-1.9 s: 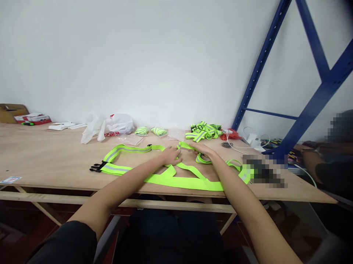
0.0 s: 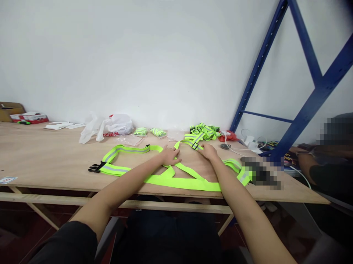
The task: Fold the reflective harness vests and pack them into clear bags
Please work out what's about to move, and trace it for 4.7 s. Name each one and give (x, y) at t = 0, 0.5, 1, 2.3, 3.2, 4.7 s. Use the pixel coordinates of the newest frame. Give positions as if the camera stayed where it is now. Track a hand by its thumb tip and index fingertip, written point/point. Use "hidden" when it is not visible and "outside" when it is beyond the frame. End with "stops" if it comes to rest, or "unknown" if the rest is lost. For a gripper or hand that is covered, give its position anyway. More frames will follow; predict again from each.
neon yellow reflective harness vest: (171, 170) (170, 169) (171, 169) (174, 168) (173, 160) (171, 162)
left hand: (182, 159)/(178, 156) (182, 159)/(178, 156) (182, 159)/(178, 156) (204, 153)/(201, 152) (209, 205)/(211, 185) unknown
right hand: (199, 149)/(201, 148) (198, 150)/(199, 150) (209, 148)/(208, 144) (206, 142)/(206, 143) unknown

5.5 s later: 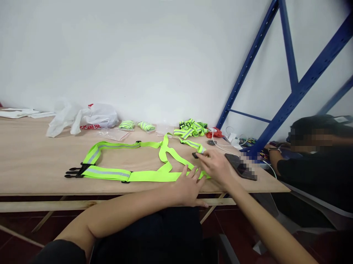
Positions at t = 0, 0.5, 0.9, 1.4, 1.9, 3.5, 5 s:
left hand: (210, 209)/(205, 177) (191, 189)/(190, 182) (191, 177)/(193, 165) (191, 173)/(192, 164) (184, 180)/(184, 173) (82, 171)/(67, 174) (114, 143)/(107, 143)
right hand: (202, 157)/(197, 154) (206, 175)/(200, 166) (226, 178)/(221, 166) (225, 176)/(219, 167) (220, 178)/(215, 170) (191, 177)/(192, 161) (190, 180)/(186, 171)

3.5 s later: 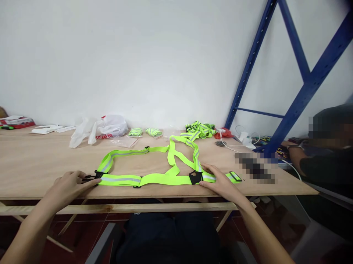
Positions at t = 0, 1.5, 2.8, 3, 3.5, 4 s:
left hand: (99, 177)/(87, 180) (125, 150)/(119, 150) (177, 186)/(179, 177) stops
right hand: (200, 180)/(201, 164) (199, 183)/(195, 174) stops

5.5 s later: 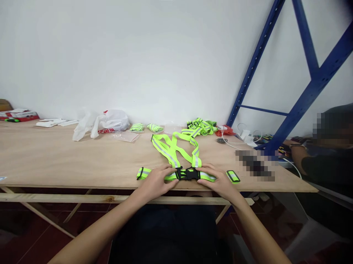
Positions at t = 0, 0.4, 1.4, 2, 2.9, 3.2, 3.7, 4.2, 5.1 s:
left hand: (177, 179)/(178, 170) (178, 181)/(179, 170) (141, 181)/(146, 169) (145, 165)/(147, 157) (138, 180)/(144, 169) (160, 189)/(164, 171) (159, 149)/(162, 140) (159, 137)/(159, 135) (169, 136)/(169, 136)
right hand: (198, 179)/(195, 169) (195, 180)/(192, 170) (227, 180)/(222, 167) (227, 178)/(229, 175) (227, 184)/(223, 178) (211, 176)/(205, 170) (185, 191)/(179, 176) stops

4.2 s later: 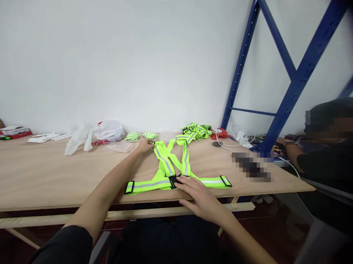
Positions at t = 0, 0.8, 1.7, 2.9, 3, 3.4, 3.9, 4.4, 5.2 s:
neon yellow reflective harness vest: (169, 164) (172, 163) (178, 165) (169, 166) (169, 166) (174, 164) stops
left hand: (154, 145)/(153, 143) (164, 143)/(164, 143) (188, 142)/(190, 142) (169, 144)/(168, 143) (171, 144)/(169, 143) (186, 146)/(182, 142) (177, 174)/(176, 162) (177, 173)/(176, 161) (176, 171)/(177, 166)

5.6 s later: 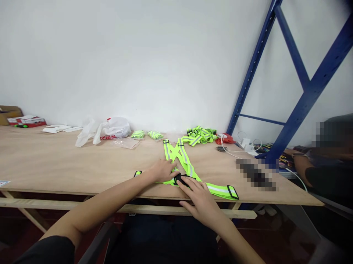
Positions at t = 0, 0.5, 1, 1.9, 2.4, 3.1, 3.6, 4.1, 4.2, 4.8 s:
left hand: (180, 171)/(175, 167) (186, 171)/(183, 168) (185, 170)/(190, 169) (174, 157)/(175, 158) (176, 149)/(177, 151) (186, 152)/(184, 148) (160, 169)/(162, 159) (145, 171)/(147, 163) (150, 162)/(151, 155) (208, 180)/(207, 173)
right hand: (183, 200)/(176, 183) (183, 200)/(176, 183) (183, 201)/(176, 182) (183, 201)/(176, 183) (183, 200)/(176, 182) (182, 200)/(176, 182) (183, 199)/(176, 182) (183, 198)/(177, 181) (183, 198)/(178, 181) (190, 204)/(182, 193)

